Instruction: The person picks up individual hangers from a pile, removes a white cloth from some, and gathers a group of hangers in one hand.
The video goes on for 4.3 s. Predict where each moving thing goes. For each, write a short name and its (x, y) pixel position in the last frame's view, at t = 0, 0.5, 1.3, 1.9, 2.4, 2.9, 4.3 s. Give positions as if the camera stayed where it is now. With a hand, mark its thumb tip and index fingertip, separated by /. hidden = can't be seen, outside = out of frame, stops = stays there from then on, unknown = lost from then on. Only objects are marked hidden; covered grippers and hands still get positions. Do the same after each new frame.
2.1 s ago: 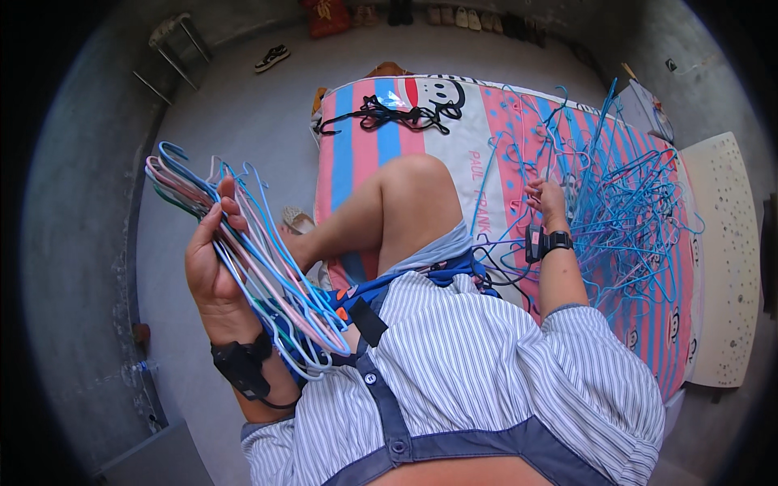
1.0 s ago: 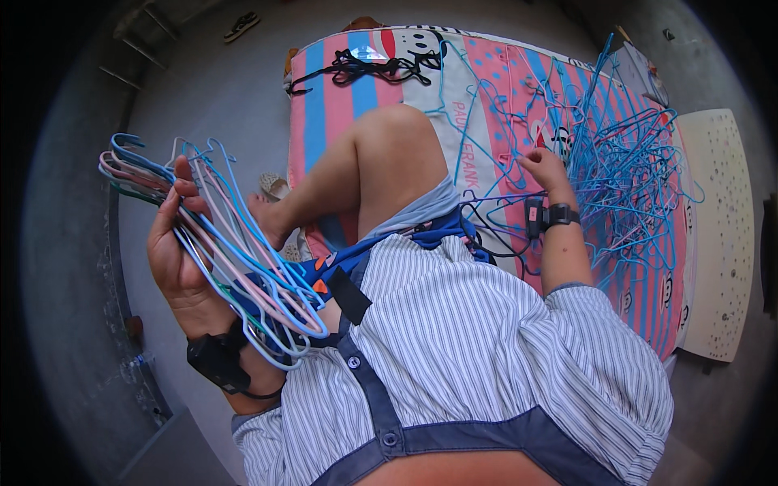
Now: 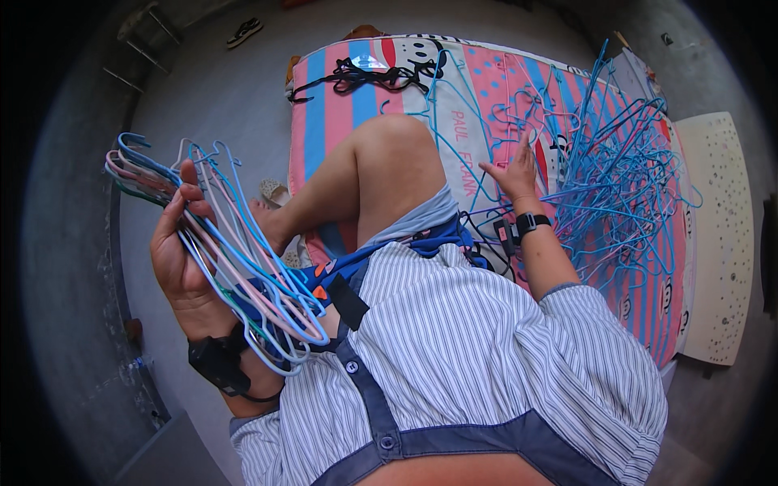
bundle of multicolored hangers: (225, 249) (226, 248) (228, 247) (226, 247) (224, 247) hidden (226, 225)
blue wire hanger: (464, 103) (464, 103) (464, 103) (464, 103) (456, 90) (473, 87) hidden
right hand: (483, 164)/(530, 131) (507, 132)/(539, 116) (535, 112)/(509, 111) (542, 120)/(488, 125) (535, 112)/(510, 109) (525, 113)/(520, 96) (493, 10)/(460, 3)

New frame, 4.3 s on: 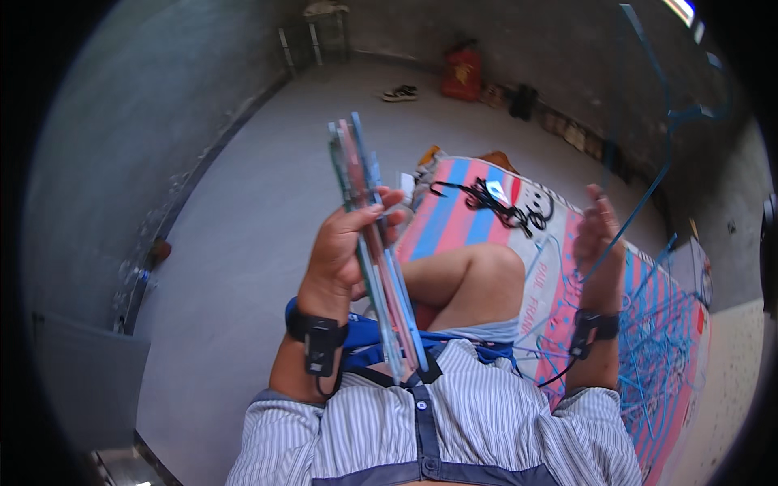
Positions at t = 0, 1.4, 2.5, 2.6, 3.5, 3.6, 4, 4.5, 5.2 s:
bundle of multicolored hangers: (374, 249) (391, 239) (329, 252) (332, 251) (368, 239) (366, 240) (368, 237) (343, 242) (328, 252)
blue wire hanger: (650, 134) (416, 183) hidden hidden hidden hidden hidden hidden hidden
light blue wire hanger: (537, 273) (537, 273) (537, 273) (549, 281) (531, 197) (474, 185) (388, 236) hidden hidden
tangled bunch of blue hangers: (647, 334) (647, 334) (647, 334) (647, 334) (647, 334) (647, 334) (647, 334) (647, 334) (640, 319)
left hand: (373, 204)/(384, 189) (391, 199)/(401, 187) (318, 192)/(329, 178) (321, 192)/(332, 179) (358, 195)/(365, 183) (358, 196)/(364, 184) (373, 197)/(384, 187) (329, 192)/(340, 180) (312, 187)/(326, 177)
right hand: (607, 202)/(590, 189) (433, 228)/(437, 244) (540, 316)/(542, 327) (536, 318)/(539, 328) (557, 216)/(554, 227) (508, 208)/(507, 218) (395, 240)/(399, 252) (587, 257)/(580, 262) (592, 347)/(599, 361)

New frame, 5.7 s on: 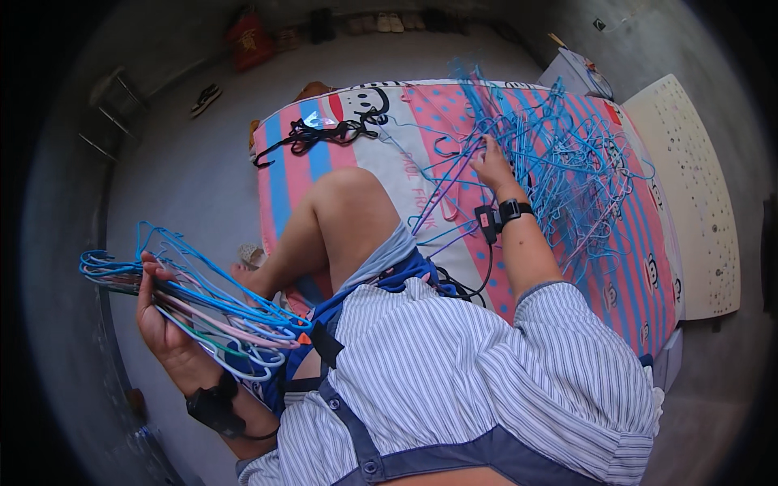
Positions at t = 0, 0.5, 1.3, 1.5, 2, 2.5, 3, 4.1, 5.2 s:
purple hanger: (447, 182) (450, 200) (450, 200) (450, 200) (436, 182) (437, 154) (550, 96) (353, 158) (373, 149)
bright blue hanger: hidden hidden (526, 235) (492, 236) (465, 231) (471, 221) (581, 172) (389, 162) (378, 159)
tangled bunch of blue hangers: (511, 140) (495, 138) (505, 154) (494, 138) (480, 125) (478, 124) (532, 139) (451, 130) (420, 130)
right hand: (476, 158)/(490, 139) (533, 141)/(532, 139) (533, 226)/(532, 202) (493, 222)/(500, 198) (475, 175)/(486, 163) (473, 176)/(483, 161) (581, 124)/(580, 119) (459, 132)/(456, 116) (470, 118)/(471, 111)

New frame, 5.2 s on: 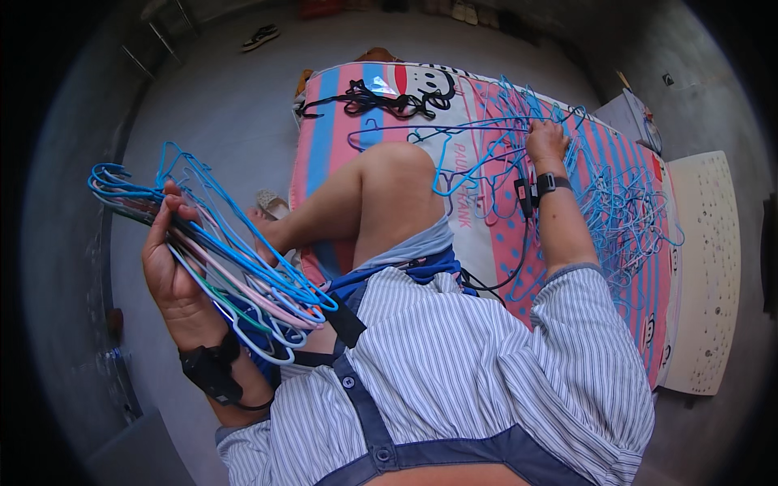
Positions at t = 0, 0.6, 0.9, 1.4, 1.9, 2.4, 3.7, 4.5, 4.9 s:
bundle of multicolored hangers: (213, 250) (215, 248) (211, 248) (211, 242) (211, 214) (213, 211) (198, 250) stops
purple hanger: (438, 134) (413, 135) (455, 69) (498, 28) (283, 29) (171, 94) (196, 220) stops
bright blue hanger: (474, 160) (474, 160) (474, 160) (474, 160) (474, 160) (474, 160) (474, 160) (471, 140) (453, 141)
left hand: (166, 200)/(172, 181) (167, 198)/(176, 179) (161, 199)/(169, 179) (160, 199)/(168, 179) (186, 179)/(189, 162) (191, 171)/(194, 147) (144, 209)/(149, 196) stops
right hand: (532, 133)/(534, 126) (513, 118)/(530, 119) (568, 116)/(571, 132) (561, 114)/(562, 139) (466, 86)/(477, 109) (369, 119)/(357, 137) (541, 136)/(535, 138) (496, 119)/(491, 124) (489, 118)/(482, 114)

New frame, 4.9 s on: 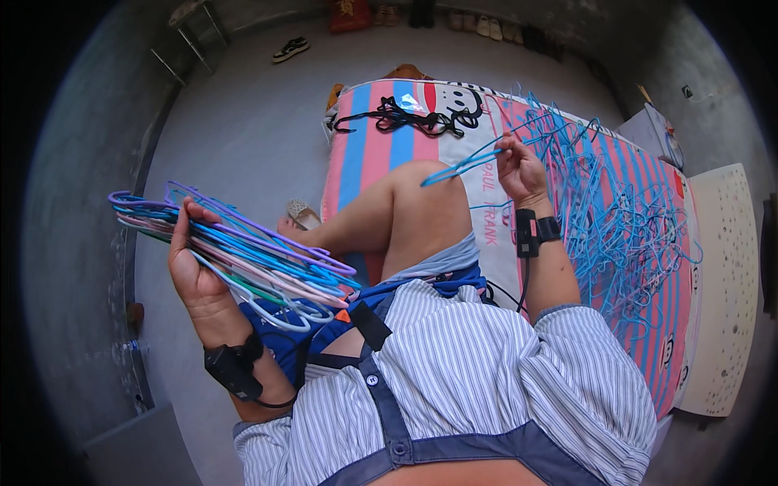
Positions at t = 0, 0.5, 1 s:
bundle of multicolored hangers: (233, 252) (233, 235) (217, 237)
right hand: (515, 138)/(508, 133) (533, 172)/(522, 163) (449, 161)/(441, 145)

